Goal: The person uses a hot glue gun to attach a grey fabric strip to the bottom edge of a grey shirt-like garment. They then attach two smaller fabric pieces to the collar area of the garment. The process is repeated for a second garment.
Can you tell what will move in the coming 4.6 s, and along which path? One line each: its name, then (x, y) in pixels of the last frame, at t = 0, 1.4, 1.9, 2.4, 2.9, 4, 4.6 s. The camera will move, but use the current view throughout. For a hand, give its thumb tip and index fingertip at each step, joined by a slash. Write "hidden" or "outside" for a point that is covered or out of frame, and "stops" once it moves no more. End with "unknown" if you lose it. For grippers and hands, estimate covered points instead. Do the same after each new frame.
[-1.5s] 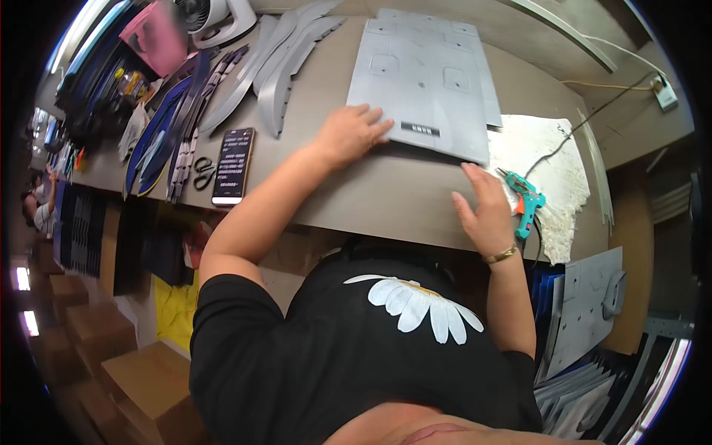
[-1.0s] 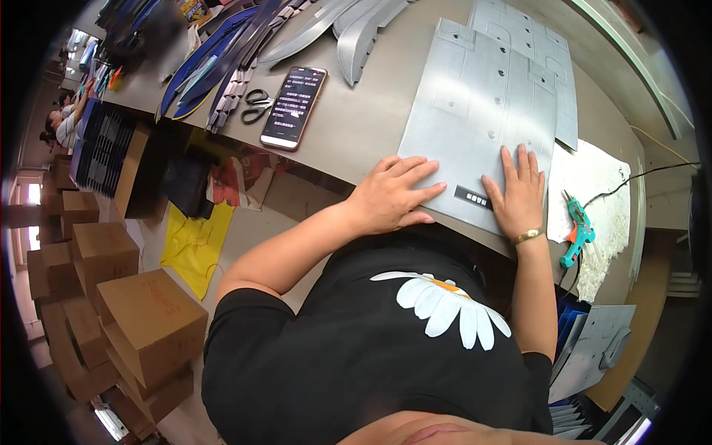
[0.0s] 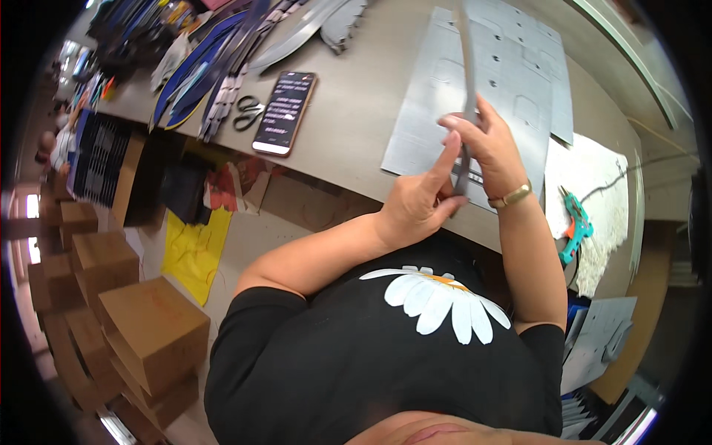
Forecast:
grey notched collar strip: (468, 83) (425, 154) (407, 144) (429, 59) (493, 135) (445, 156) (449, 208)
grey notched collar strip: (468, 83) (427, 155) (407, 147) (415, 63) (455, 126) (364, 17) (343, 28)
left hand: (462, 203)/(449, 127) (432, 179)/(481, 153) (415, 169)/(463, 122) (391, 86)/(395, 30) (475, 174)/(487, 117) (414, 116)/(434, 44) (437, 202)/(465, 190)
right hand: (447, 117)/(457, 96) (481, 223)/(489, 167) (487, 200)/(500, 145) (455, 156)/(455, 145) (487, 145)/(470, 146) (469, 159)/(461, 166) (494, 245)/(507, 198)

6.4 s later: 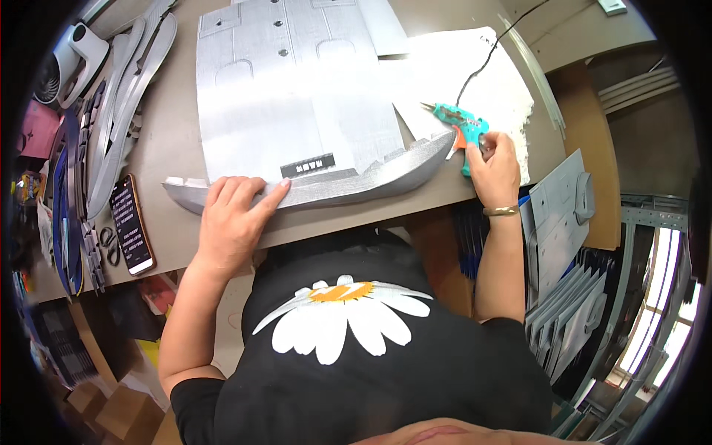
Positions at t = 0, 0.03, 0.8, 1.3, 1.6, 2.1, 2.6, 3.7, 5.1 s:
grey notched collar strip: (317, 189) (319, 189) (312, 210) (306, 220) (302, 221) (303, 221) (310, 217) (311, 208) (313, 207)
teal hot glue gun: (466, 125) (466, 125) (479, 100) (344, 195) (329, 196) (328, 195) (373, 190) (472, 88) (450, 92)
left hand: (264, 212)/(283, 184) (268, 211)/(285, 182) (280, 233)/(287, 212) (283, 243)/(289, 220) (282, 242)/(288, 220) (282, 242)/(287, 219) (279, 242)/(286, 220) (280, 231)/(283, 210) (275, 238)/(276, 206)
right hand: (460, 150)/(476, 132) (465, 148)/(485, 137) (482, 130)/(477, 104) (361, 227)/(357, 190) (347, 227)/(340, 196) (344, 224)/(338, 191) (383, 218)/(384, 187) (477, 93)/(471, 100) (363, 214)/(344, 187)

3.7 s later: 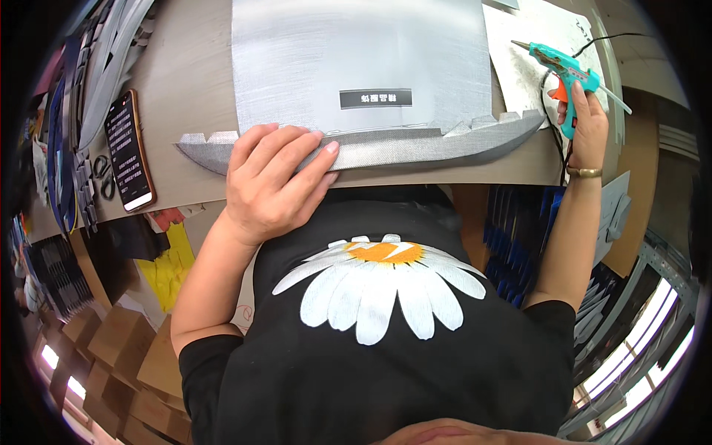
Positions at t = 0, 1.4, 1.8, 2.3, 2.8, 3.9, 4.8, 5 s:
teal hot glue gun: (571, 73) (547, 67) stops
left hand: (320, 171)/(332, 148) (312, 180)/(322, 141) (300, 174)/(310, 125) (296, 164)/(304, 123) (301, 171)/(305, 137) (317, 177)/(319, 141) stops
right hand: (574, 82)/(561, 82) (423, 169)/(413, 133) (421, 171)/(411, 135) (418, 170)/(409, 136) (409, 169)/(404, 134) (422, 168)/(416, 135) (423, 168)/(422, 137) (421, 167)/(422, 135)

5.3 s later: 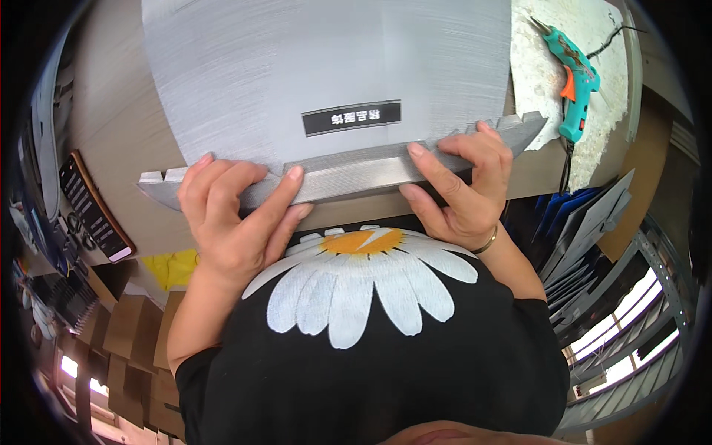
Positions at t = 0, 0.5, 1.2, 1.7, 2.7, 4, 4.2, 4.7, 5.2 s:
grey notched collar strip: (353, 174) (362, 164) (361, 162) (346, 163) (351, 159) (320, 210) (317, 211) (322, 215) (323, 212)
left hand: (297, 207)/(294, 175) (326, 194)/(342, 156) (341, 187)/(356, 152) (302, 191)/(298, 160) (330, 183)/(342, 144) (229, 168)/(164, 102) (220, 168)/(152, 110) (222, 148)/(187, 93) (251, 135)/(251, 84)
right hand: (405, 187)/(411, 153) (400, 181)/(408, 146) (394, 181)/(392, 142) (395, 181)/(383, 143) (384, 180)/(376, 147) (393, 219)/(380, 203) stops

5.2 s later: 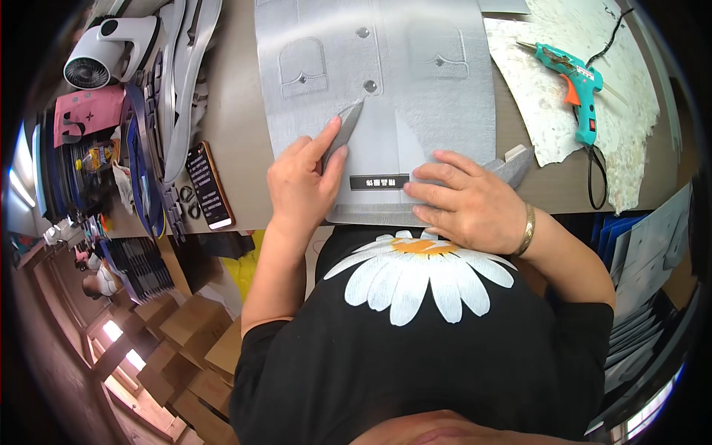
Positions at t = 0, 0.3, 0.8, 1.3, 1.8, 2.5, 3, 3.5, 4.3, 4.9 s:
teal hot glue gun: (578, 77) (578, 77) (578, 77) (578, 77) (578, 77) (578, 77) (578, 77) (578, 77) (578, 77) (609, 87)
left hand: (337, 155)/(336, 120) (344, 149)/(341, 116) (345, 148)/(343, 113) (348, 154)/(349, 117) (347, 162)/(348, 118) (349, 149)/(352, 111) (355, 129)/(354, 108) (359, 124)/(362, 101) (327, 166)/(306, 125) (318, 173)/(293, 133)
right hand: (437, 231)/(423, 211) (448, 223)/(434, 210) (480, 223)/(465, 205) (457, 186)/(451, 160) (437, 171)/(424, 124) (425, 145)/(411, 115) (425, 144)/(408, 112) (423, 144)/(409, 113) (499, 136)/(489, 104) (593, 120)/(597, 97)

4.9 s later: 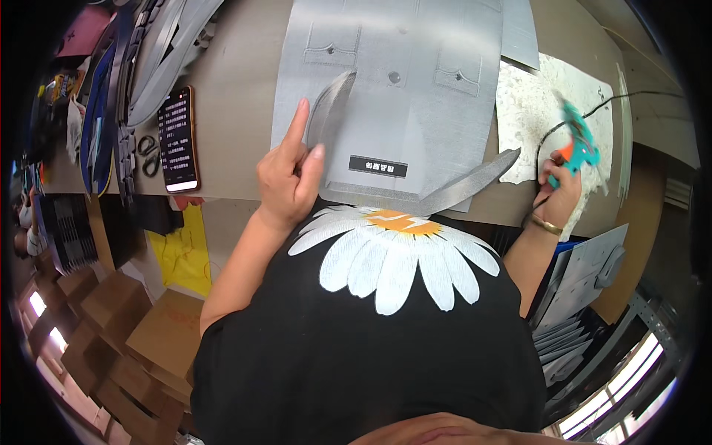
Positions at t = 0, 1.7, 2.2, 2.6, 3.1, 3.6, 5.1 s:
grey notched collar strip: (373, 200) (371, 196) (376, 195) (376, 197) (376, 195) (380, 192) (383, 186)
teal hot glue gun: (578, 141) (403, 128) (440, 107) (443, 104) (434, 98) (479, 111) (473, 119)
left hand: (314, 149)/(306, 101) (317, 143)/(325, 105) (349, 117)/(346, 90) (349, 107)/(350, 92) (341, 102)/(343, 89) (361, 105)/(364, 88) (360, 104)/(365, 87)
right hand: (558, 162)/(565, 146) (400, 151)/(416, 138) (427, 126)/(445, 115) (431, 122)/(446, 113) (423, 118)/(431, 111) (474, 129)/(475, 111) (467, 139)/(468, 120)

